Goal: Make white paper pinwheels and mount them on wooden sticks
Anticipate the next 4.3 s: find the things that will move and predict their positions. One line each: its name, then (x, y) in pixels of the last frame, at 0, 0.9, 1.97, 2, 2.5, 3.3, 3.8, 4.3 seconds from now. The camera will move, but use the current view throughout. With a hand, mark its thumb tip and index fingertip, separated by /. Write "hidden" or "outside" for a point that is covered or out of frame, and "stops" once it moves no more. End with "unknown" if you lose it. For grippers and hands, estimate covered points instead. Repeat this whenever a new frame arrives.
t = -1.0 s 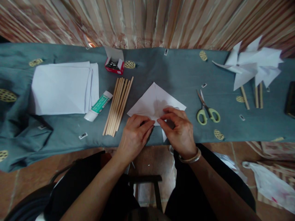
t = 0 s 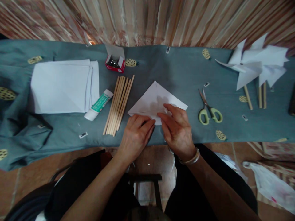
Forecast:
white paper pinwheel sheet: (157, 107) (157, 108) (156, 115) stops
left hand: (154, 126)/(156, 122) (154, 126)/(156, 122) (146, 125)/(153, 120) (150, 129)/(156, 123) (161, 140)/(162, 136) (158, 142)/(160, 139) (160, 143)/(164, 136) (160, 143)/(163, 136)
right hand: (165, 121)/(156, 116) (162, 122)/(154, 114) (179, 116)/(180, 106) (179, 116)/(180, 107) (183, 120)/(179, 114) (169, 130)/(168, 130) (167, 126)/(166, 128) (166, 126)/(164, 127)

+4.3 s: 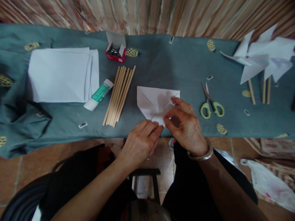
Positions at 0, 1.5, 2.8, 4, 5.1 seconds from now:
left hand: (160, 135)/(163, 128) (160, 133)/(163, 128) (162, 136)/(165, 131) (155, 135)/(157, 132) (155, 139)/(157, 137)
right hand: (166, 118)/(164, 119) (177, 110)/(166, 99) (182, 115)/(183, 108) (177, 130)/(175, 124) (159, 117)/(156, 117)

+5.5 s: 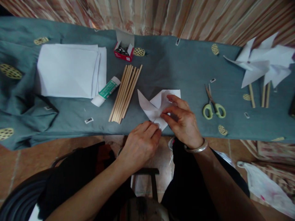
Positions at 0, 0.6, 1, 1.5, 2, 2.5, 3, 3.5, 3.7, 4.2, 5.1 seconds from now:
white paper pinwheel sheet: (158, 109) (158, 110) (158, 110) (158, 110) (160, 109) (158, 107) (157, 106) (160, 108) (162, 109) (167, 113) (167, 108)
left hand: (159, 136)/(161, 135) (159, 137)/(161, 133) (159, 137)/(160, 133) (159, 137)/(160, 135) (160, 135)/(161, 131) (154, 131)/(156, 128) (152, 128)/(155, 126) (147, 124)/(150, 122) (139, 117)/(145, 112) (167, 138)/(171, 135) (163, 129)/(164, 126)
right hand: (163, 115)/(161, 115) (162, 114)/(162, 113) (163, 115)/(162, 115) (167, 119)/(156, 114) (165, 123)/(155, 114) (170, 117)/(158, 107) (171, 117)/(157, 105) (176, 98)/(171, 86) (185, 105)/(181, 95) (189, 119)/(187, 114) (189, 131)/(177, 121)

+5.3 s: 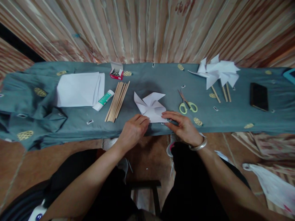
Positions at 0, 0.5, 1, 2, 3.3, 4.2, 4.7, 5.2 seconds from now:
right hand: (167, 123)/(160, 119) (160, 119)/(158, 117) (163, 124)/(155, 117) (168, 127)/(165, 127) (165, 120)/(163, 120) (153, 110)/(152, 112) stops

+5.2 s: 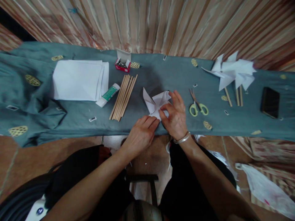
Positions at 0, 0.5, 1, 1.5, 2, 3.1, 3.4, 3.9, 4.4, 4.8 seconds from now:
left hand: (154, 129)/(160, 123) (154, 128)/(159, 124) (154, 128)/(159, 124) (147, 122)/(154, 116) (179, 157)/(191, 154) (142, 118)/(151, 115) (144, 101)/(152, 97) (146, 93)/(153, 88) (145, 89)/(151, 86) (145, 92)/(150, 89)
right hand: (161, 110)/(160, 111) (160, 110)/(157, 111) (159, 113)/(154, 111) (161, 112)/(154, 110) (160, 110)/(155, 111) (161, 111)/(154, 110) (160, 112)/(153, 111) (160, 112)/(153, 110) (165, 110)/(156, 107) (171, 106)/(165, 103)

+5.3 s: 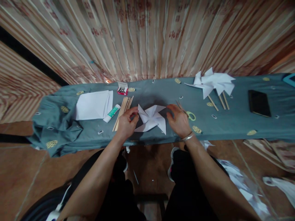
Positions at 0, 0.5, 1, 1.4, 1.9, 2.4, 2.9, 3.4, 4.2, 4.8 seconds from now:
left hand: (137, 116)/(139, 108) (139, 119)/(137, 108) (138, 119)/(141, 111) (141, 120)/(145, 115) stops
right hand: (168, 113)/(164, 108) (161, 117)/(161, 109) (160, 122)/(151, 118) (159, 122)/(150, 119) (158, 122)/(150, 119) (161, 122)/(151, 117) (158, 123)/(151, 120) (159, 122)/(150, 118) (155, 125)/(146, 119) (160, 121)/(151, 118)

